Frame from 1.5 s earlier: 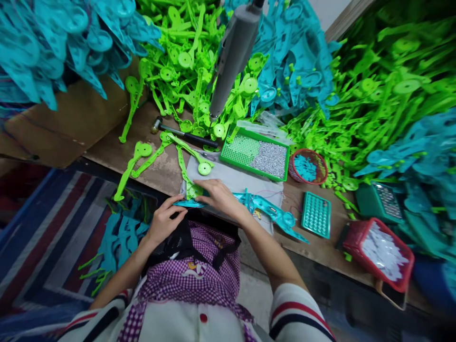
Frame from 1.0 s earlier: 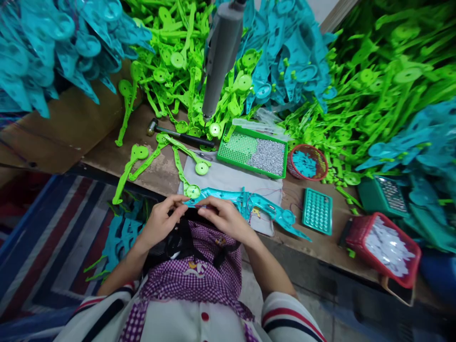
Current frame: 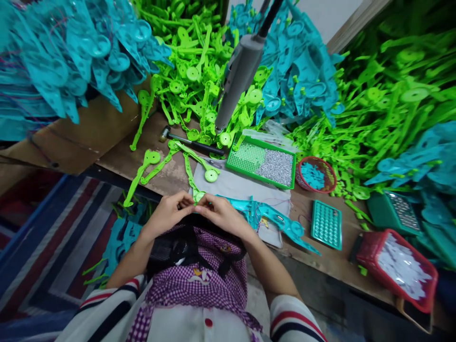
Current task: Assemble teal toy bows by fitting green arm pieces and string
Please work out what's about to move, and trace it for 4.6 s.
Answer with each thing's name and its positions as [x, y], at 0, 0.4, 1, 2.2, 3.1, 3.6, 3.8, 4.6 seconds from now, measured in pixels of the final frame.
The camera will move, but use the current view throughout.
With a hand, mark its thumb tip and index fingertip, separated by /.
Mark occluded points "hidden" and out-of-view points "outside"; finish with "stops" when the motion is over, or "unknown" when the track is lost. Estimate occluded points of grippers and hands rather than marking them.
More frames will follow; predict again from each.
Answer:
thin dark bow string: [195, 202] [193, 165] [188, 165] [187, 169] [193, 174] [193, 170] [191, 174] [190, 177]
left hand: [196, 206]/[193, 206] [184, 163]/[193, 161] [184, 164]/[193, 163] [184, 167]/[188, 165] [187, 168]/[189, 166] stops
right hand: [191, 207]/[196, 209] [194, 163]/[193, 167] [187, 163]/[189, 165] [185, 174]/[184, 171] [198, 180]/[198, 181] [195, 177]/[193, 174] [193, 180]/[191, 180] [188, 184]/[196, 185]

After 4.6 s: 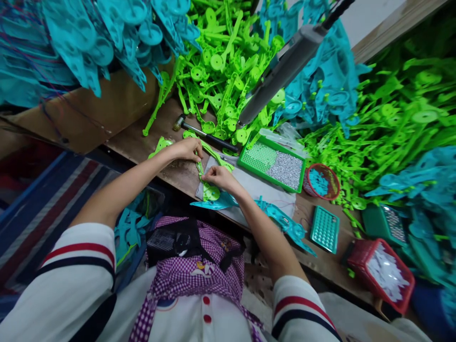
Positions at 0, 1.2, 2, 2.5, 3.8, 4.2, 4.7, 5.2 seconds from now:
green bow arm piece: [202, 177] [202, 179] [204, 177] [205, 177] [208, 181] [211, 179] [209, 178] [208, 176]
thin dark bow string: [202, 171] [203, 172] [203, 174] [205, 183] [214, 193] [215, 195] [228, 195] [227, 191]
left hand: [200, 161]/[201, 159] [198, 160]/[200, 159] [200, 159]/[205, 156] [204, 178]/[205, 177] [200, 181]/[208, 189] [203, 184]/[223, 189] [219, 198]/[224, 202] [219, 197]/[223, 199]
right hand: [200, 177]/[208, 179] [204, 178]/[207, 180] [207, 188]/[206, 188] [206, 188]/[204, 188] [226, 206]/[220, 201] [229, 206]/[221, 201] [231, 200]/[227, 193] [231, 195]/[228, 189]

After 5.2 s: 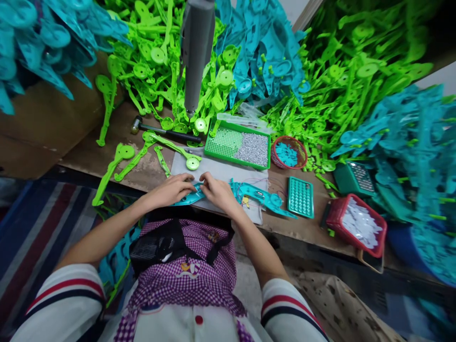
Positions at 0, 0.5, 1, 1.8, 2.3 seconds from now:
teal toy bow body: [234, 190] [232, 190] [233, 190] [237, 190] [245, 191]
left hand: [190, 190]/[196, 192] [191, 190]/[195, 192] [191, 190]/[195, 192] [192, 192]/[197, 193] [144, 169]/[132, 156]
right hand: [201, 186]/[198, 180] [217, 187]/[214, 182] [218, 186]/[213, 183] [217, 196]/[211, 191] [214, 165]/[207, 164]

